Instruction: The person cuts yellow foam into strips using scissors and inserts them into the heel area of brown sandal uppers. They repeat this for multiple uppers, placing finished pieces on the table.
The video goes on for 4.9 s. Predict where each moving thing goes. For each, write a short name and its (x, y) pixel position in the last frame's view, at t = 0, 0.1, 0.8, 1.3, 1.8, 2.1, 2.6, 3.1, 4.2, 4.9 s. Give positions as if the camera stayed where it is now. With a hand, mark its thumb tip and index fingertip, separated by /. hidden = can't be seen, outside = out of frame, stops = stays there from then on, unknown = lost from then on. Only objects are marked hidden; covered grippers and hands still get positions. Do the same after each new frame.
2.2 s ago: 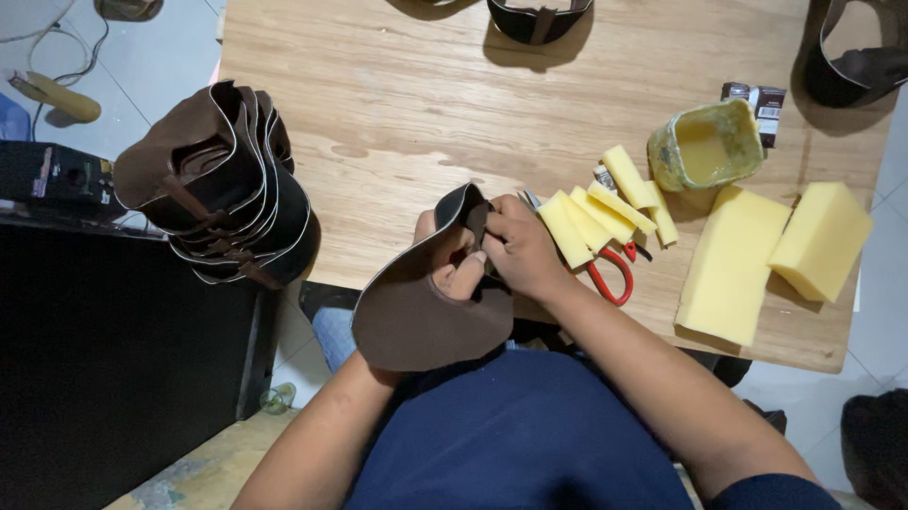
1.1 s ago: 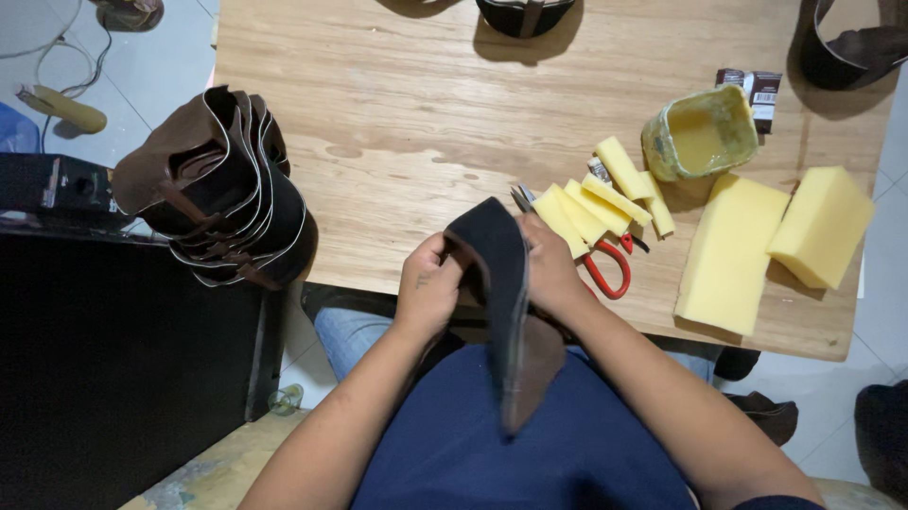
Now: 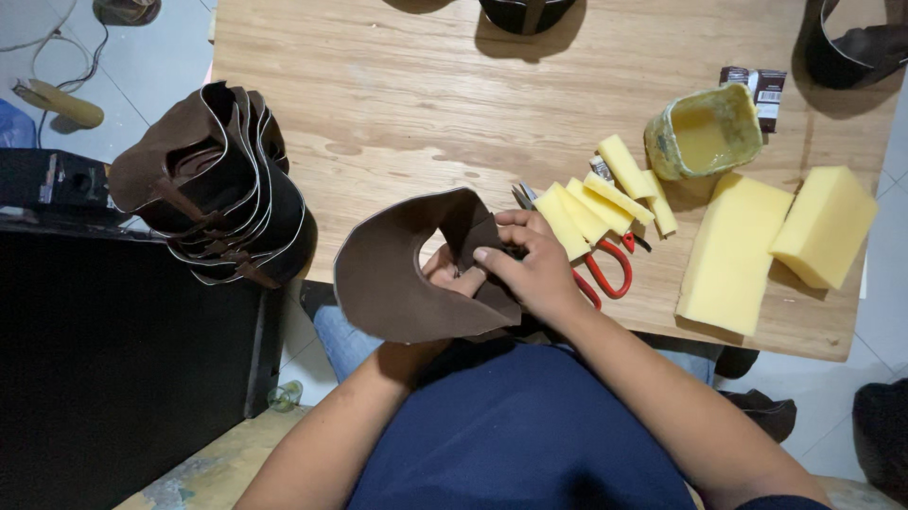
black sandal upper with brown lining: (411, 278) (410, 280) (406, 260) (429, 282) (438, 266) (455, 295) (456, 329) (449, 329) (449, 329) (466, 310)
left hand: (490, 259)/(495, 234) (492, 261)/(499, 233) (496, 274)/(509, 246) (500, 283)/(502, 240) (491, 276)/(483, 231) (499, 271)/(495, 231) (457, 232)/(455, 219) (456, 232)/(457, 222) (460, 235)/(471, 229) (474, 252)/(482, 246)
right hand: (484, 258)/(486, 244) (481, 261)/(477, 247) (491, 248)/(509, 224) (492, 250)/(494, 244) (490, 248)/(507, 240) (504, 235)/(509, 228) (481, 268)/(493, 255) (474, 294)/(467, 271) (484, 265)/(499, 247) (495, 259)/(517, 245)

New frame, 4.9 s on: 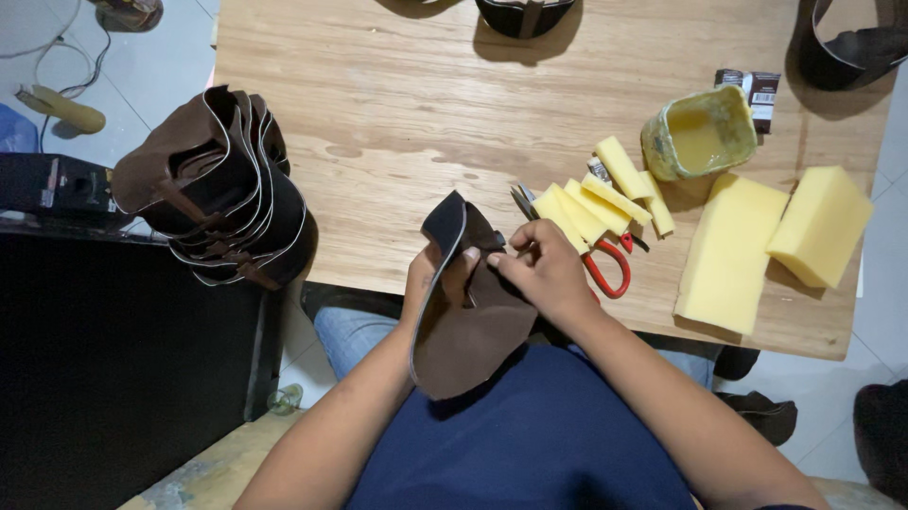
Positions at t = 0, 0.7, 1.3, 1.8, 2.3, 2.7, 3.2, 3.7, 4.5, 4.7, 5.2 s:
black sandal upper with brown lining: (465, 312) (463, 320) (448, 255) (484, 246) (463, 206) (545, 296) (559, 302) (560, 301) (400, 291) (400, 303) (496, 356)
red-handled scissors: (589, 255) (589, 255) (589, 255) (561, 271) (572, 271) (520, 266) (519, 271) (522, 275) (581, 242) (578, 240) (588, 242)
left hand: (474, 253)/(481, 248) (475, 251)/(476, 250) (473, 253)/(468, 214) (429, 212)/(444, 204) (403, 173)/(425, 176) (429, 190)/(439, 170) (444, 200)/(452, 195) (447, 205)/(454, 205) (424, 220)/(429, 204) (439, 250)/(445, 226) (465, 275)/(469, 253)
right hand: (495, 260)/(516, 247) (493, 272)/(495, 262) (533, 245)/(540, 242) (581, 283)/(591, 258) (594, 297)/(580, 280) (579, 315)/(579, 281) (591, 320)/(590, 281) (595, 320)/(592, 277) (586, 266)/(602, 237) (588, 258)/(602, 231) (504, 287)/(513, 262)

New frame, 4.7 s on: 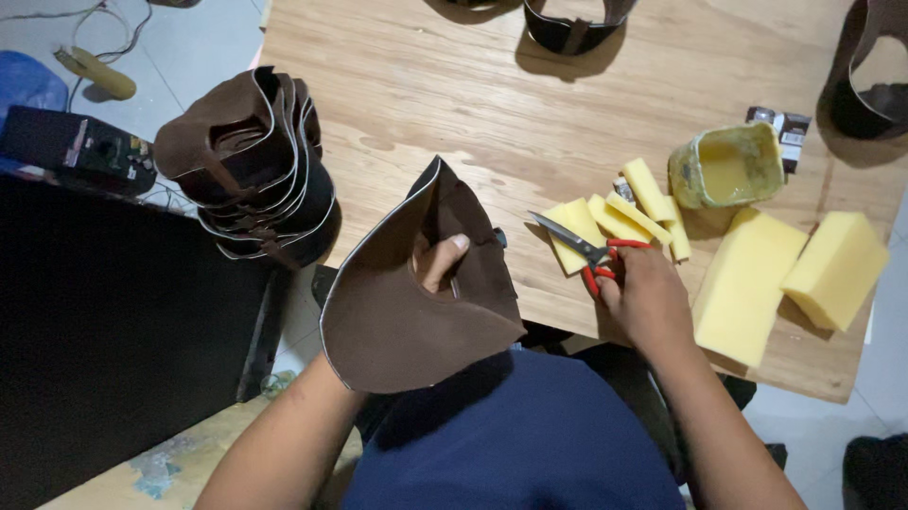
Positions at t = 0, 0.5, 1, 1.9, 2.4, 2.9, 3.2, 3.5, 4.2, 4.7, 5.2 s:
black sandal upper with brown lining: (417, 297) (505, 361) (490, 343) (474, 357) (491, 381) (506, 374) (507, 386) (524, 379) (497, 281) (593, 237) (624, 197)
left hand: (462, 250)/(469, 227) (482, 278)/(488, 257) (491, 273)/(498, 265) (505, 288)/(504, 271) (502, 283)/(502, 281) (507, 289)/(499, 274) (503, 286)/(501, 269) (495, 288)/(499, 265) (505, 235)/(521, 224) (547, 222)/(547, 199) (531, 235)/(535, 208)
right hand: (602, 276)/(618, 251) (521, 294)/(532, 270) (524, 303)/(532, 292) (524, 294)/(526, 276) (530, 296)/(529, 284) (516, 296)/(531, 284) (521, 288)/(539, 278) (521, 291)/(527, 282) (549, 247)/(545, 238) (555, 233)/(543, 227) (556, 229)/(560, 214)

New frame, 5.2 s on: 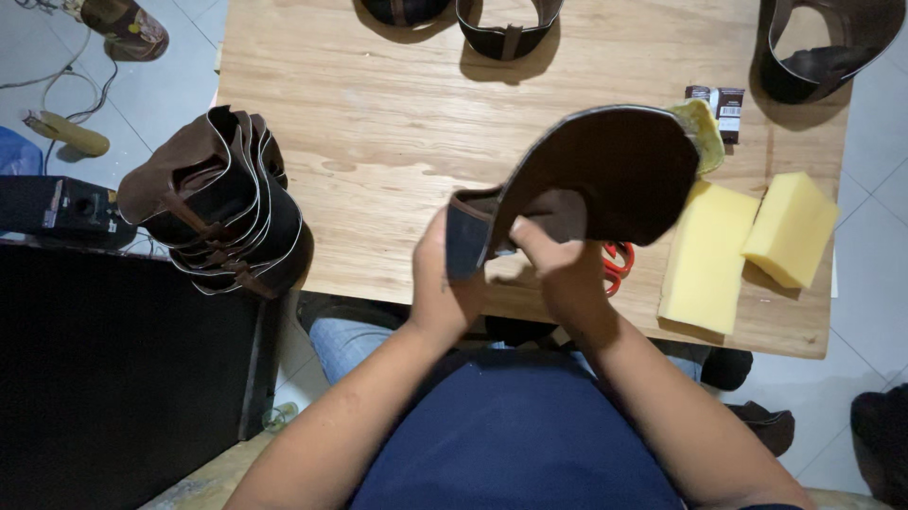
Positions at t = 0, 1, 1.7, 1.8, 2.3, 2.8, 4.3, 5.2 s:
black sandal upper with brown lining: (575, 187) (591, 183) (487, 196) (482, 192) (558, 161) (463, 203) (621, 281) (558, 223)
left hand: (491, 235)/(491, 209) (477, 246)/(472, 211) (458, 231)/(454, 211) (454, 228)/(448, 209) (435, 265)/(455, 220) (448, 258)/(450, 246) (446, 373)/(461, 422) (477, 261)/(491, 240)
right hand: (518, 226)/(519, 211) (537, 217)/(537, 216) (512, 250)/(512, 228) (514, 252)/(515, 232) (542, 247)/(537, 246) (537, 282)/(541, 220) (600, 452)/(544, 420) (534, 340)/(518, 307)

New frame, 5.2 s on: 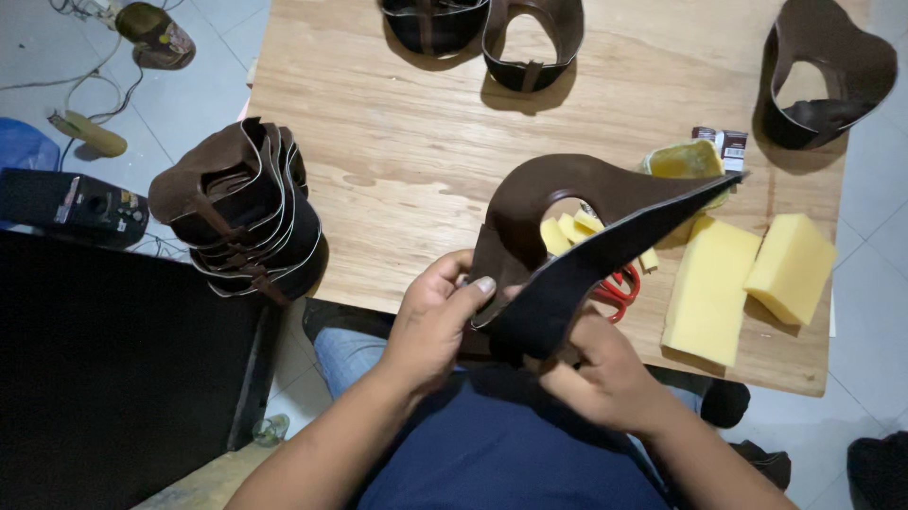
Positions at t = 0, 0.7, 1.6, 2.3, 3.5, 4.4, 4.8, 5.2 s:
black sandal upper with brown lining: (570, 248) (612, 366) (441, 333) (541, 193) outside (544, 8) stops
left hand: (490, 280)/(504, 260) (533, 339)/(522, 279) (505, 295)/(504, 266) (502, 310)/(503, 278) (458, 249)/(447, 247) (457, 249)/(447, 248) (454, 241)/(447, 240) (453, 236)/(446, 236)
right hand: (542, 360)/(527, 328) (567, 268)/(571, 247) (515, 288)/(518, 272) (539, 277)/(529, 267) (524, 53)/(530, 34) (510, 167)/(526, 134) (475, 276)/(476, 255) (471, 276)/(477, 254)

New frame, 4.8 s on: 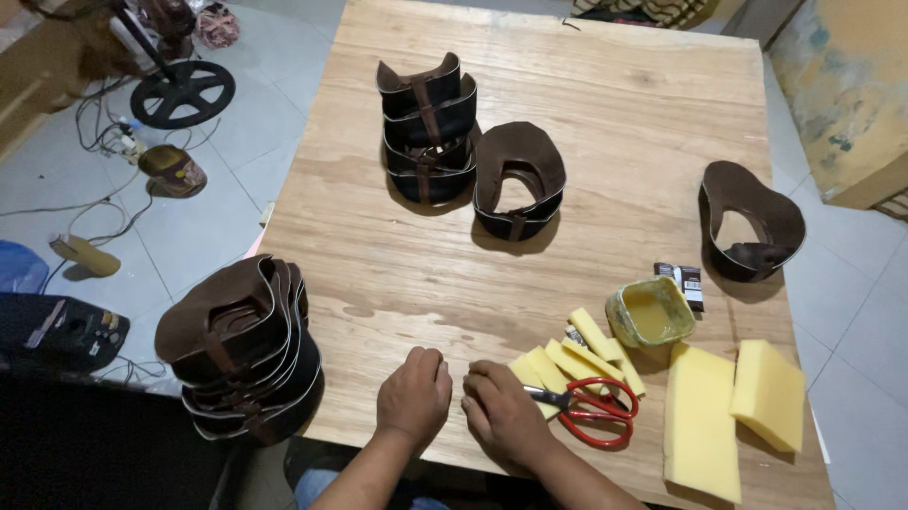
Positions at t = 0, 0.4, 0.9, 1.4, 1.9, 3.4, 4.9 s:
red-handled scissors: (575, 404) (575, 404) (575, 404) (575, 404) (575, 404) (520, 436) (495, 427)
black sandal upper with brown lining: (751, 222) (751, 222) (751, 222) (749, 216) (723, 201) (541, 496) (503, 454)
left hand: (446, 368)/(439, 367) (445, 363)/(438, 363) (440, 365)/(435, 365) (440, 365)/(434, 364) (448, 358)/(436, 335) (493, 428)/(451, 417) (475, 406)/(435, 393)
right hand: (468, 404)/(468, 382) (464, 404)/(469, 381) (467, 409)/(470, 387) (703, 251)/(732, 228) (691, 269)/(699, 258) (538, 505)/(528, 467) outside/(526, 465)

